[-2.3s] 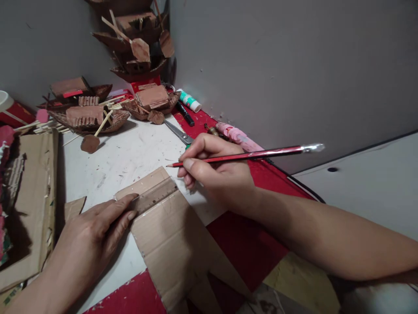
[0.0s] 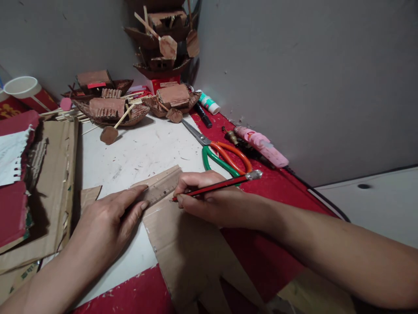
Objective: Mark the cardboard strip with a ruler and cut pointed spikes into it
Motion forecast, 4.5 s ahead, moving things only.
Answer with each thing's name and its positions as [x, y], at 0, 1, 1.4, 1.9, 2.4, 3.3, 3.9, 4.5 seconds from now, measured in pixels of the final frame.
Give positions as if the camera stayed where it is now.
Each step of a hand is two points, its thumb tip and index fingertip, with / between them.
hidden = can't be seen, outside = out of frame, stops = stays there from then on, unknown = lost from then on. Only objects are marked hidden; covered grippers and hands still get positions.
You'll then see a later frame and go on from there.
red and black pencil: [216, 187] [246, 173] [225, 171] [265, 153] [288, 137] [273, 162] [249, 168] [228, 182]
right hand: [183, 200]/[183, 205] [197, 152]/[181, 149] [197, 152]/[180, 144] [220, 138]/[205, 134] [225, 143]/[210, 153] [214, 176]/[220, 177] [206, 188]/[210, 187] [194, 196]/[196, 198]

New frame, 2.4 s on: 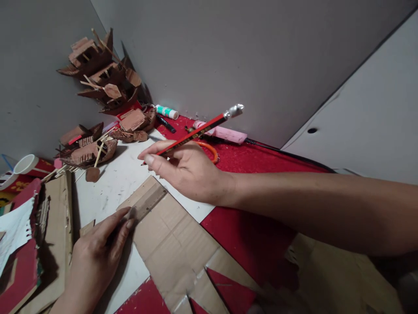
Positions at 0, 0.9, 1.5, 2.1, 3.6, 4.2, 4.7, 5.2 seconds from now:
red and black pencil: [192, 134] [193, 156] [187, 166] [181, 183] [177, 185] [177, 183] [194, 180] [198, 179]
clear plastic ruler: [142, 207] [143, 209] [142, 210] [142, 210] [140, 211] [141, 210] [131, 206] [122, 220]
left hand: [130, 226]/[129, 211] [128, 225]/[131, 210] [129, 226]/[132, 212] [130, 226]/[133, 212] [130, 226]/[135, 215] [129, 227]/[134, 215] [119, 226]/[124, 214] unknown
right hand: [146, 159]/[142, 169] [161, 184]/[166, 183] [166, 195]/[167, 193] [161, 205]/[163, 206] [160, 206]/[165, 207] [160, 206]/[164, 207] [152, 183]/[150, 185] [155, 177]/[153, 181]

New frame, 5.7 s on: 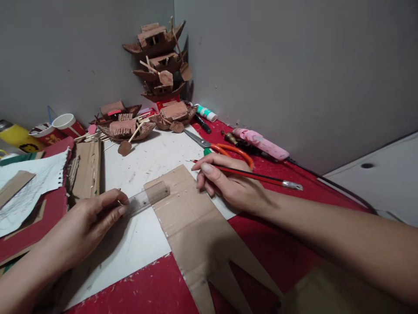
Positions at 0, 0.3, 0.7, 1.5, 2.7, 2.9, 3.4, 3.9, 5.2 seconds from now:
red and black pencil: [245, 174] [249, 180] [247, 180] [247, 181] [215, 195] [214, 196] stops
left hand: [124, 209]/[128, 208] [132, 214]/[138, 208] [131, 214]/[139, 211] [127, 217]/[135, 211] [131, 217]/[137, 211] [131, 217]/[137, 209] stops
right hand: [201, 165]/[194, 173] [200, 170]/[194, 179] [198, 171]/[193, 180] [197, 172]/[193, 182] [180, 201]/[178, 205] stops

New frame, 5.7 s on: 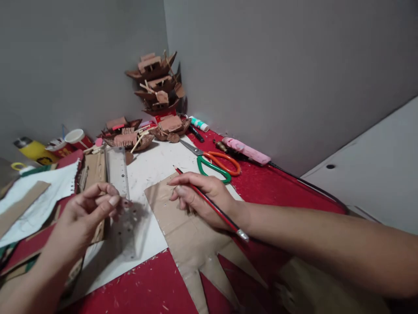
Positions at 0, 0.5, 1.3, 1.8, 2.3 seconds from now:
red and black pencil: [210, 203] [207, 199] [290, 295] [250, 207] [234, 191]
clear plastic ruler: [118, 183] [172, 160] [222, 232] [194, 186] [190, 168]
cardboard strip with pointed spikes: [191, 234] [191, 234] [193, 236] [188, 214] [188, 214]
left hand: [122, 198]/[119, 199] [183, 163]/[173, 170] [145, 229]/[149, 209] [139, 272]/[139, 243] [141, 246]/[141, 221]
right hand: [174, 192]/[167, 187] [181, 203]/[168, 183] [255, 271]/[246, 250] [228, 207]/[219, 195] [218, 189]/[214, 179]

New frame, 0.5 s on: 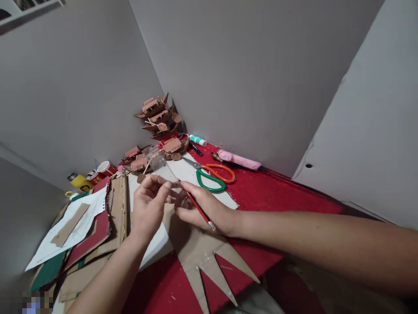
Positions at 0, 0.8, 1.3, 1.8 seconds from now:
red and black pencil: [196, 205] [275, 286] [240, 211] [228, 198]
clear plastic ruler: [166, 179] [215, 233] [192, 197] [189, 182]
cardboard strip with pointed spikes: [194, 242] [197, 240] [192, 222] [192, 222]
left hand: [170, 181]/[167, 186] [157, 233]/[160, 218] [155, 269]/[154, 246] [156, 249]/[154, 228]
right hand: [176, 209]/[166, 195] [245, 266]/[235, 247] [221, 212]/[213, 202] [214, 198]/[211, 189]

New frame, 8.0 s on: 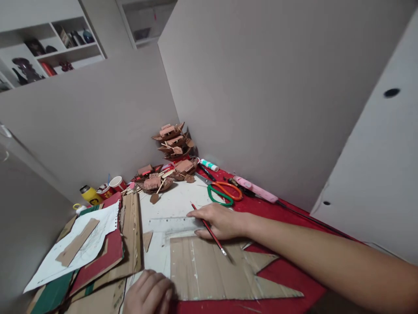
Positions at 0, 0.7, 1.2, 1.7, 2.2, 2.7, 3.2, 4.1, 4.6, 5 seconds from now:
red and black pencil: [209, 229] [216, 232] [236, 241] [249, 270] [242, 282] [238, 287] [250, 264] [236, 251] [232, 244] [233, 245]
clear plastic ruler: [176, 224] [182, 228] [196, 236] [198, 269] [199, 273] [198, 268] [201, 266] [204, 268] [199, 262] [200, 263]
cardboard strip with pointed spikes: [221, 269] [221, 269] [221, 269] [221, 269] [221, 269] [216, 267] [219, 270] [213, 264] [211, 263] [209, 262]
left hand: [165, 288]/[173, 283] [184, 305]/[184, 275] [179, 303]/[183, 283] [175, 310]/[188, 301] [178, 303]/[189, 287] [186, 309]/[187, 271] [183, 304]/[188, 267] outside/[185, 268] [186, 311]/[186, 273] outside/[189, 269]
right hand: [199, 233]/[187, 218] [203, 234]/[192, 219] [219, 242]/[208, 233] [237, 267]/[219, 257] [233, 282]/[213, 263] [223, 278]/[219, 276] [253, 293]/[213, 240] [247, 277]/[203, 234] [242, 270]/[201, 230] [240, 265]/[201, 229]

